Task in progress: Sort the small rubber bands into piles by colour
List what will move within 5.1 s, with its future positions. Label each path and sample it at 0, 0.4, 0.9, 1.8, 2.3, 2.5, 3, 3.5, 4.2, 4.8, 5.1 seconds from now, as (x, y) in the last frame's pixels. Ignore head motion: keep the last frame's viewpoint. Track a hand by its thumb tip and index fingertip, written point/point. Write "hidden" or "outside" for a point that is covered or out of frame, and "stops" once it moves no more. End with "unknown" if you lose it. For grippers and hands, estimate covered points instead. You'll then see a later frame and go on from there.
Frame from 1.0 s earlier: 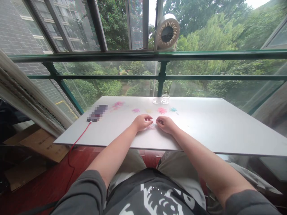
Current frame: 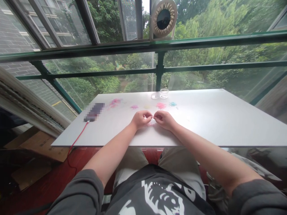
single teal rubber band: (153, 117) (152, 115) (159, 110) (169, 105) (176, 107) stops
left hand: (151, 118)/(152, 118) (151, 115)/(151, 115) (147, 111)/(148, 111) (146, 119)/(147, 117) (146, 119)/(147, 118) (147, 119)/(148, 117) (149, 117)/(149, 117) (167, 101)/(167, 104) (147, 112)/(149, 113) (148, 114)/(148, 116) (147, 114)/(148, 116)
right hand: (156, 119)/(155, 119) (154, 115)/(154, 116) (161, 109)/(160, 110) (169, 104)/(168, 104) unknown

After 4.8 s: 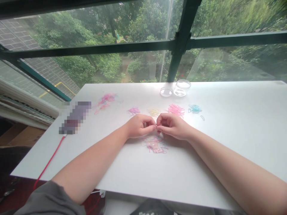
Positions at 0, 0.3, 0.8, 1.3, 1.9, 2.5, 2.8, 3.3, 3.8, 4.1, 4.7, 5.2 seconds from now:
left hand: (154, 128)/(154, 130) (153, 127)/(154, 129) (154, 132)/(156, 133) (157, 126)/(155, 127) (154, 122)/(154, 124) (155, 125)/(154, 127) (154, 125)/(154, 126) (154, 124)/(153, 125) (151, 119)/(150, 120) (154, 122)/(153, 123) (154, 123)/(154, 123) (156, 125)/(155, 125)
right hand: (158, 129)/(159, 128) (159, 130)/(159, 128) (160, 126)/(161, 126) stops

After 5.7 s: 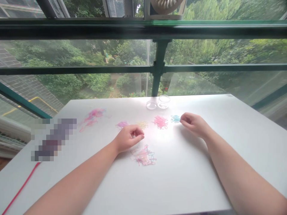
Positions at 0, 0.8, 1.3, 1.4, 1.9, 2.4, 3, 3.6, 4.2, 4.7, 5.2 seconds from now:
pile of teal rubber bands: (176, 119) (176, 119) (176, 119) (176, 119) (176, 119) (179, 117) (188, 118) (188, 116) (188, 120) stops
left hand: (143, 137)/(142, 137) (142, 136)/(141, 137) (142, 136)/(142, 137) (142, 136)/(142, 137) (142, 136)/(141, 137) (142, 136)/(142, 137) (143, 135)/(142, 136) (142, 135)/(141, 136) (143, 136)/(142, 137) (142, 136)/(143, 137) (139, 143)/(144, 142)
right hand: (181, 122)/(182, 123) (188, 118)/(184, 119) (185, 117)/(182, 117) (184, 116)/(181, 114) (177, 117)/(181, 106) (175, 116)/(173, 116) (190, 112)/(186, 113) (184, 115)/(181, 115) (212, 104)/(204, 113) (161, 139)/(159, 140) (161, 140)/(159, 142)

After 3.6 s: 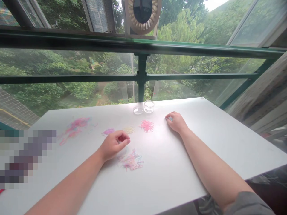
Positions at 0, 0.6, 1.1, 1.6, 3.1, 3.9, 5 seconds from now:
left hand: (128, 141)/(128, 142) (129, 142)/(129, 143) (129, 142)/(130, 143) (126, 149)/(131, 148) (132, 144)/(132, 146) (131, 145)/(132, 147) (129, 149)/(130, 151)
right hand: (168, 118)/(165, 118) (187, 107)/(182, 115) (147, 142)/(146, 143) (147, 144)/(146, 146) (137, 144)/(137, 145) (138, 143)/(137, 144) (139, 146)/(138, 148)

